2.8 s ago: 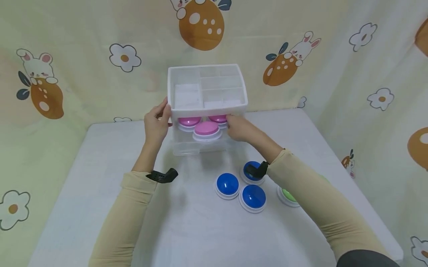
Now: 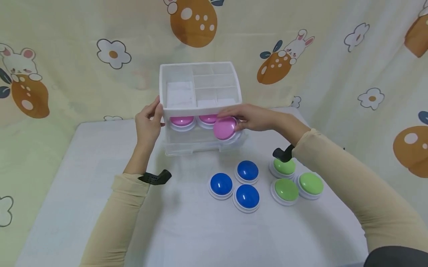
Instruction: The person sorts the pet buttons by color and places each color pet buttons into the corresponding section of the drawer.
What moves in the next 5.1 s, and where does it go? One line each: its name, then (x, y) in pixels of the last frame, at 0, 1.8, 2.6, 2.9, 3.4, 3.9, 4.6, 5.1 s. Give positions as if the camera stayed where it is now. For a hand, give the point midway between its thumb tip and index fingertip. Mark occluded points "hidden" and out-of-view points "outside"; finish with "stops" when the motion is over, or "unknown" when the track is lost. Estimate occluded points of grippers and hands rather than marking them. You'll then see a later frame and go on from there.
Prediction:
pink pet button: (226, 129) (222, 129) (221, 121) (221, 121) (219, 119) (215, 120) (194, 123) (182, 124)
clear plastic drawer: (200, 139) (200, 139) (199, 131) stops
right hand: (231, 125) (225, 126) (205, 135) (204, 130) (231, 117) (223, 120) (205, 127) (199, 121)

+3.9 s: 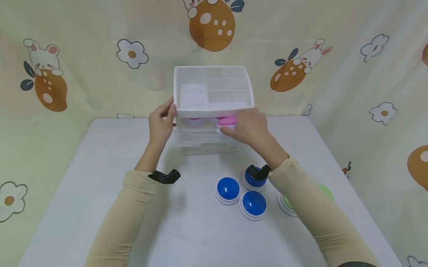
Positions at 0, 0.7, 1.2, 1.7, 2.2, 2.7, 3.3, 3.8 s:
pink pet button: (228, 124) (207, 126) (195, 126) (196, 125) (197, 126) (195, 126) stops
right hand: (235, 124) (217, 131) (212, 124) (202, 124) (210, 130) (208, 125) (208, 132) (206, 130)

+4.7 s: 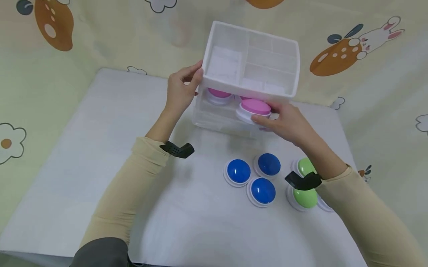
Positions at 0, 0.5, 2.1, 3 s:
pink pet button: (254, 111) (254, 124) (218, 117) (218, 117)
clear plastic drawer: (235, 116) (235, 126) (239, 123) (239, 123)
right hand: (258, 110) (262, 123) unknown

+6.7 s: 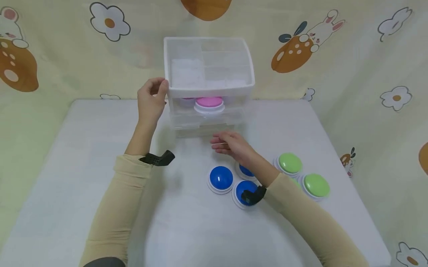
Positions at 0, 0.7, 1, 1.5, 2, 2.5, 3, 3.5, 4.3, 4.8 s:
clear plastic drawer: (209, 129) (208, 128) (208, 135) (208, 141) stops
blue pet button: (221, 179) (221, 179) (221, 179) (221, 179) (220, 178) (219, 158) (213, 134) (205, 133) (202, 131) (193, 123)

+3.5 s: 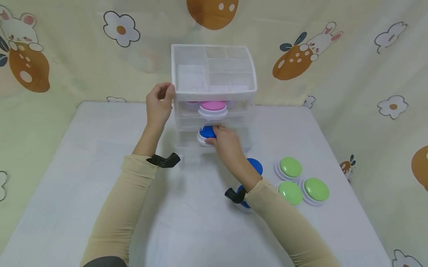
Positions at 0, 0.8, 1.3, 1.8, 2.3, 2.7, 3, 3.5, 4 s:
blue pet button: (209, 135) (205, 134) (197, 126) stops
blue pet button: (245, 199) (245, 199) (245, 199) (250, 195) (248, 194) (218, 139) (218, 136) stops
right hand: (216, 132) (218, 141) (208, 141) (248, 182) (246, 187) (222, 137) (223, 136) (226, 135) (229, 133)

